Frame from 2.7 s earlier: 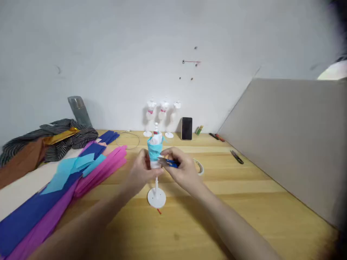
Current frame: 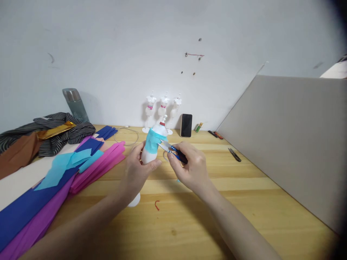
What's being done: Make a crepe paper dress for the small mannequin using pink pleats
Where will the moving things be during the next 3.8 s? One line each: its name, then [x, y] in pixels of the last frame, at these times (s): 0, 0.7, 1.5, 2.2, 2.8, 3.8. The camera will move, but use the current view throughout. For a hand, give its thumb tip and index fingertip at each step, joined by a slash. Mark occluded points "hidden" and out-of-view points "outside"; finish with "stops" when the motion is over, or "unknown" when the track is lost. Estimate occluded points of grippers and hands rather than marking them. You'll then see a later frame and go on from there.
left hand: [159, 160]/[151, 144] [159, 161]/[152, 148] [156, 152]/[155, 154] [155, 152]/[153, 157] [153, 151]/[152, 158] [153, 152]/[151, 161]

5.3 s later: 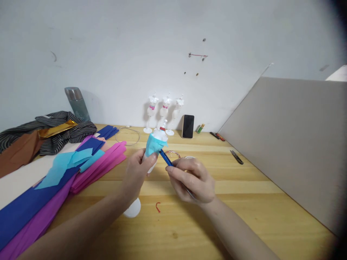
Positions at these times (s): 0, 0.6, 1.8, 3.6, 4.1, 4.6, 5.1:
small white mannequin with light blue paper bodice: [152, 149] [152, 150] [152, 150] hidden [150, 152] [156, 158] [153, 150]
blue-handled thread snips: [171, 165] [193, 173] [169, 162] [172, 153] [179, 154] [186, 151] [182, 148]
right hand: [174, 171]/[166, 171] [181, 173]/[177, 176] [165, 167]/[170, 167] [167, 155]/[173, 162] [165, 158]/[170, 156] [173, 157]/[170, 148] [187, 152]/[177, 155]

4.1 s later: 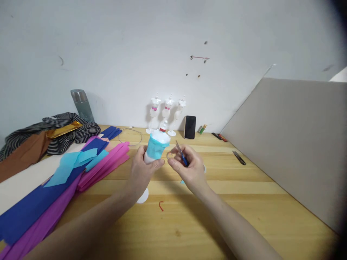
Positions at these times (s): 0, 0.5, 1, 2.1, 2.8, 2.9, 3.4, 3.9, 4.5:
small white mannequin with light blue paper bodice: [154, 152] [160, 158] [157, 150] [164, 155] [166, 157] [164, 156] [165, 155] [160, 151] [158, 147]
blue-handled thread snips: [182, 155] [188, 151] [185, 148] [187, 153] [189, 157] [192, 158] [184, 159] [195, 150] [188, 142]
left hand: [163, 158]/[154, 152] [169, 166]/[161, 155] [160, 154]/[161, 153] [168, 158]/[168, 162] [173, 165]/[170, 156] [171, 163]/[168, 155] [173, 166]/[168, 156] [164, 158]/[162, 150] [159, 155]/[156, 147]
right hand: [169, 158]/[173, 156] [176, 157]/[173, 148] [190, 152]/[180, 155] [192, 153]/[181, 163] [194, 161]/[187, 171] [197, 161]/[190, 174] [185, 161]/[185, 173] [197, 151]/[184, 155] [191, 141]/[180, 145]

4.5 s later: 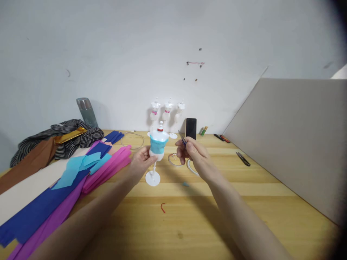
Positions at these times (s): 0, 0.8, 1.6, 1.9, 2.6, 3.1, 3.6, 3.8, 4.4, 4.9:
blue-handled thread snips: [184, 143] [165, 163] [162, 167] [168, 162] [159, 169] [162, 165] [162, 166] stops
left hand: [159, 156]/[156, 149] [158, 166]/[155, 152] [147, 155]/[150, 165] [148, 155]/[150, 164] [149, 158]/[150, 165] [143, 135]/[145, 133] [158, 137]/[160, 135] [159, 135]/[160, 133] [159, 138]/[161, 131] [162, 136]/[156, 133]
right hand: [187, 142]/[177, 146] [156, 168]/[157, 166] [162, 169]/[158, 163] [161, 164]/[159, 165] [151, 170]/[151, 173] [156, 166]/[155, 169] [156, 167]/[155, 169] stops

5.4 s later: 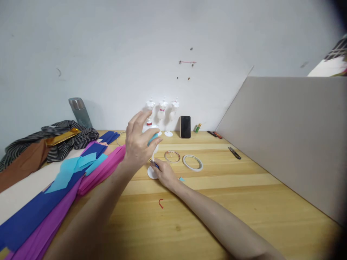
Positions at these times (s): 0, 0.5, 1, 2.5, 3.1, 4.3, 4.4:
small white mannequin with light blue paper bodice: [152, 143] [154, 144] [154, 143] [154, 142] [156, 142] [140, 147] [138, 148]
blue-handled thread snips: [156, 165] [155, 164] [156, 164] [157, 164] [157, 163] [152, 171] [153, 173]
left hand: [159, 135]/[158, 133] [157, 129]/[156, 135] [158, 126]/[153, 133] [148, 132]/[149, 134] [146, 131]/[146, 132] [132, 119]/[144, 125] [131, 119]/[144, 126]
right hand: [152, 165]/[152, 169] [152, 165]/[152, 169] [153, 165]/[152, 169] [153, 164]/[153, 168] [153, 164]/[153, 168] [147, 173]/[149, 179] [149, 178]/[148, 180]

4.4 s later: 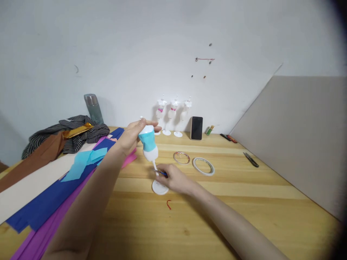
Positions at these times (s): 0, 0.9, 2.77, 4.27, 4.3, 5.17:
small white mannequin with light blue paper bodice: [149, 146] [151, 167] [176, 143] [162, 142] stops
blue-handled thread snips: [162, 173] [175, 162] [196, 151] [173, 165] [173, 165] [172, 168]
left hand: [145, 116]/[157, 124] [146, 125]/[164, 141] [159, 137]/[151, 147] [152, 130]/[152, 127] [151, 130]/[152, 127] [153, 129]/[154, 133]
right hand: [158, 177]/[157, 179] [178, 160]/[175, 177] [204, 148]/[198, 152] [164, 169]/[173, 176] [163, 170]/[173, 176] [163, 173]/[171, 179]

